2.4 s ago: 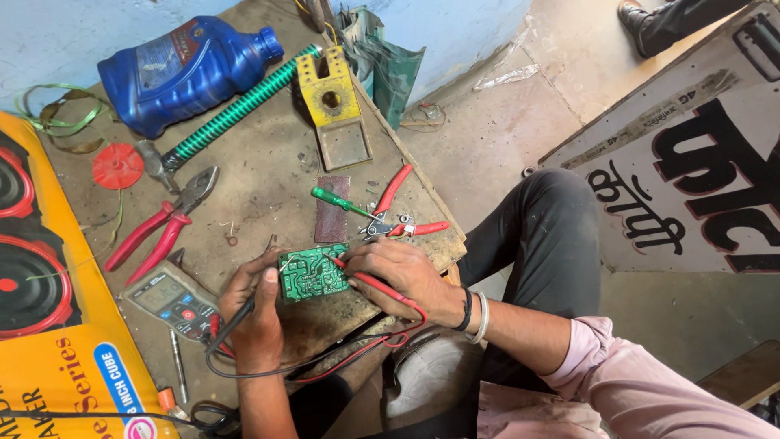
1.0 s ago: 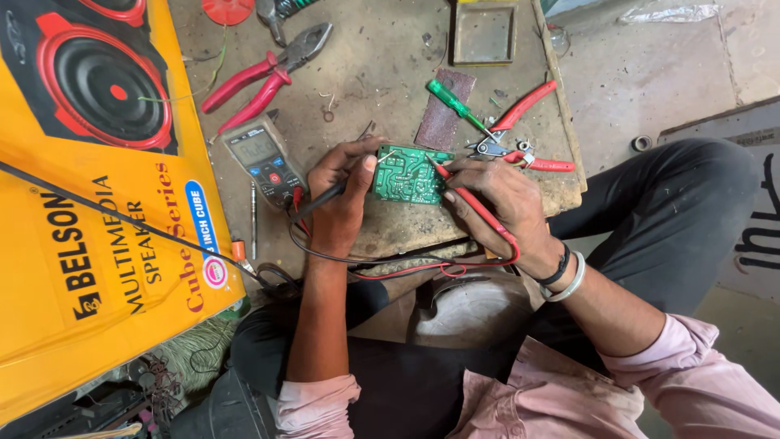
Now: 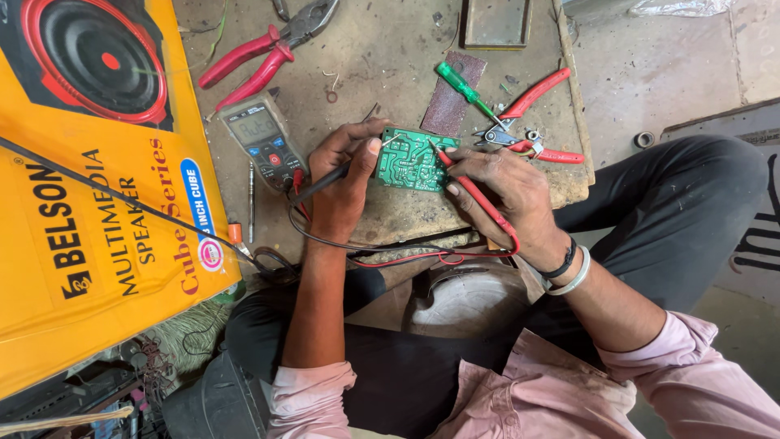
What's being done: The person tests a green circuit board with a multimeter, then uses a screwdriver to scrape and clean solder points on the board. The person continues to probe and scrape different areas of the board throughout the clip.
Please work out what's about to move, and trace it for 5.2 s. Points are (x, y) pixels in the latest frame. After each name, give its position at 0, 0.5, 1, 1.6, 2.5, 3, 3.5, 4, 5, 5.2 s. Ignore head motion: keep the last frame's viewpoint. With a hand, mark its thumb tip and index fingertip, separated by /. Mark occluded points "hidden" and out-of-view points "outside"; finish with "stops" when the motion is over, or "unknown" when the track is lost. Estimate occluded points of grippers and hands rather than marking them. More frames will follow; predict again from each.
green circuit board: (416, 161) (416, 161) (419, 161) (398, 160) (402, 162) stops
red multimeter probe: (475, 194) (475, 196) (478, 198) (465, 205) (468, 219) (473, 234) (471, 224) (467, 209) (469, 218) (468, 216)
black multimeter probe: (329, 179) (330, 180) (330, 178) (313, 175) stops
left hand: (377, 144)/(383, 127) (378, 143)/(384, 128) (381, 143)/(388, 128) (359, 141)/(362, 125) stops
right hand: (452, 189)/(454, 173) (453, 190)/(453, 174) (454, 193)/(454, 179) (444, 200)/(437, 178) (448, 218)/(436, 198) (449, 231)/(431, 208) (446, 222)/(436, 203) (445, 207)/(440, 187) (448, 222)/(447, 205) (446, 221)/(443, 200)

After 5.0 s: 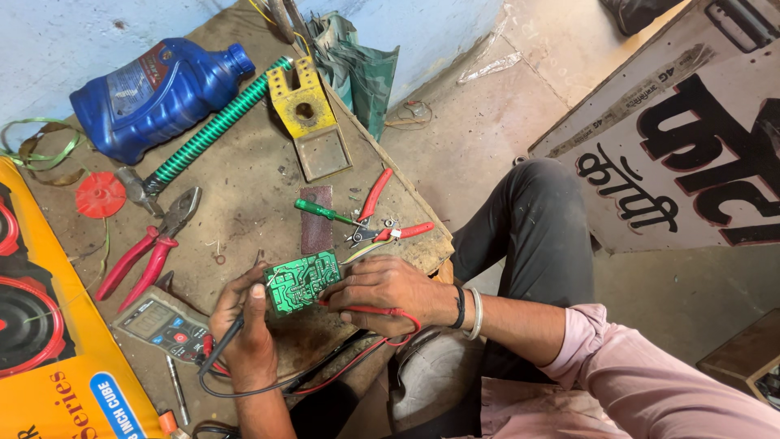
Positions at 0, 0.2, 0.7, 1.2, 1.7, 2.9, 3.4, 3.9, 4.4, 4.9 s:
red multimeter probe: (363, 310) (363, 308) (363, 303) (368, 292) (368, 292) (370, 299) (372, 305) (381, 307) (381, 293) (382, 290)
right hand: (348, 322)/(339, 309) (347, 321)/(335, 307) (348, 310)/(338, 298) (349, 297)/(344, 287) (347, 298)/(343, 289) (352, 303)/(345, 295) (357, 309)/(347, 304) (367, 310)/(357, 307) (364, 293)/(360, 289) (364, 290)/(359, 285)

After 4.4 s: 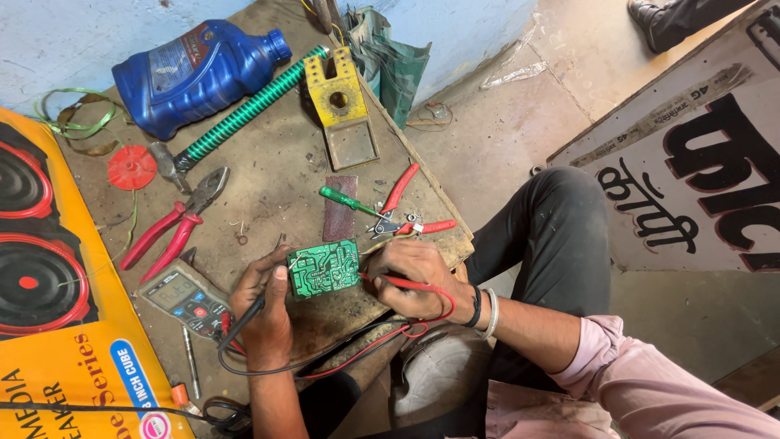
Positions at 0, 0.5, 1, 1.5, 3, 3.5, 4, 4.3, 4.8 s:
red multimeter probe: (400, 283) (401, 280) (409, 277) (408, 276) (405, 269) (408, 266) stops
right hand: (382, 281)/(379, 277) (383, 278)/(379, 273) (389, 272)/(387, 272) (387, 272)/(383, 270) (383, 262)/(380, 257) (391, 258)/(384, 256) (393, 261)/(386, 261) (391, 252)/(386, 250) (394, 258)/(384, 259)

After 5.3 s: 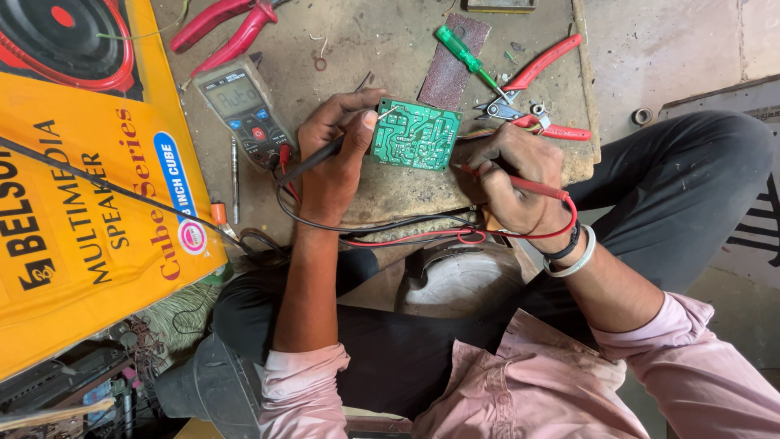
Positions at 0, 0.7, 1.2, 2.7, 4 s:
green circuit board: (414, 134) (393, 128) (391, 128) (415, 105) (415, 105)
red multimeter probe: (516, 182) (492, 148) (447, 97) (453, 64) (453, 64)
black multimeter probe: (318, 156) (303, 163) (326, 169) (333, 136) hidden
green screwdriver: (468, 57) (468, 57) (461, 45) (483, 139) (465, 140)
left hand: (373, 116)/(380, 99) (345, 108)/(355, 82) (358, 105)/(350, 71) (355, 88)/(301, 20) (323, 86)/(313, 29)
right hand: (493, 167)/(481, 165) (456, 140)/(490, 115) (449, 87)/(446, 45) (436, 133)/(437, 107) (417, 156)/(430, 78)

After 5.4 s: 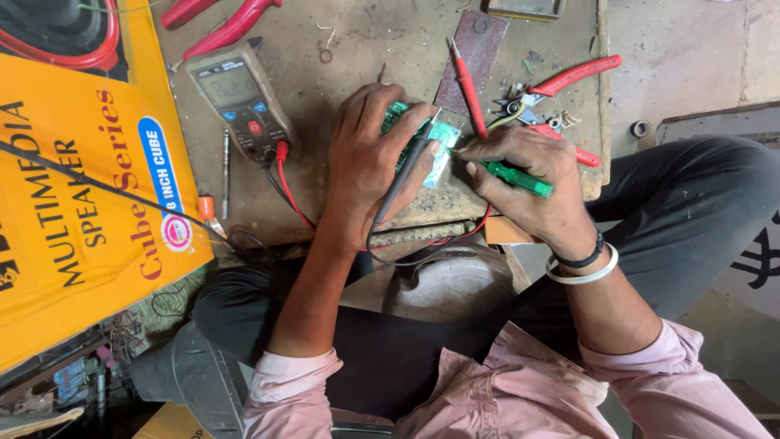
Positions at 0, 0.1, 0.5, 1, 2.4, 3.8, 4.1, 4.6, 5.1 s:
green circuit board: (422, 143) (421, 141) (437, 140) (444, 142) (442, 150) (439, 136) stops
black multimeter probe: (407, 167) (406, 165) (407, 160) (411, 157) (411, 166) (420, 151) stops
green screwdriver: (509, 176) (511, 171) (508, 173) (506, 185) (506, 184) (521, 159) stops
left hand: (429, 148)/(428, 108) (430, 146)/(429, 108) (437, 141)/(436, 104) (443, 139)/(440, 106) (442, 148)/(439, 110) (442, 139)/(442, 99) stops
right hand: (469, 170)/(471, 155) (473, 166)/(472, 151) (474, 175)/(478, 160) (477, 192)/(477, 177) (481, 183)/(481, 173) (480, 159)/(486, 147) stops

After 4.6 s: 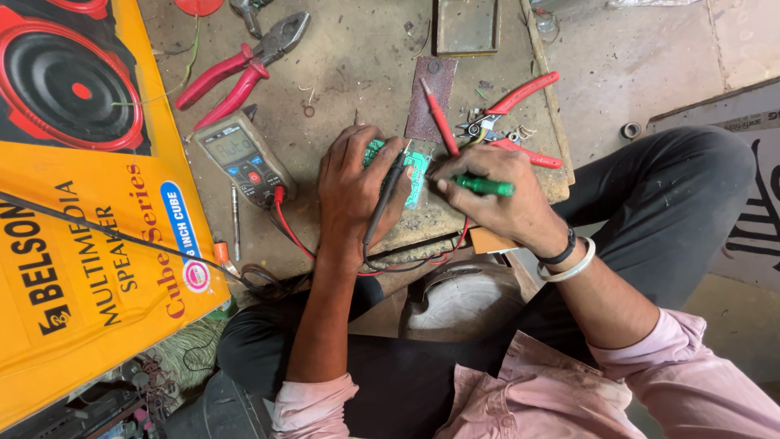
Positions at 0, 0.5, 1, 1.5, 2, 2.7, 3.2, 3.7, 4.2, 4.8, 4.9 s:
right hand: (441, 191)/(443, 181) (440, 189)/(443, 178) (440, 189)/(441, 179) (439, 191)/(440, 179) (439, 195)/(439, 185) (439, 198)/(438, 186) (438, 196)/(437, 183) (441, 178)/(451, 166) (443, 191)/(455, 183) stops

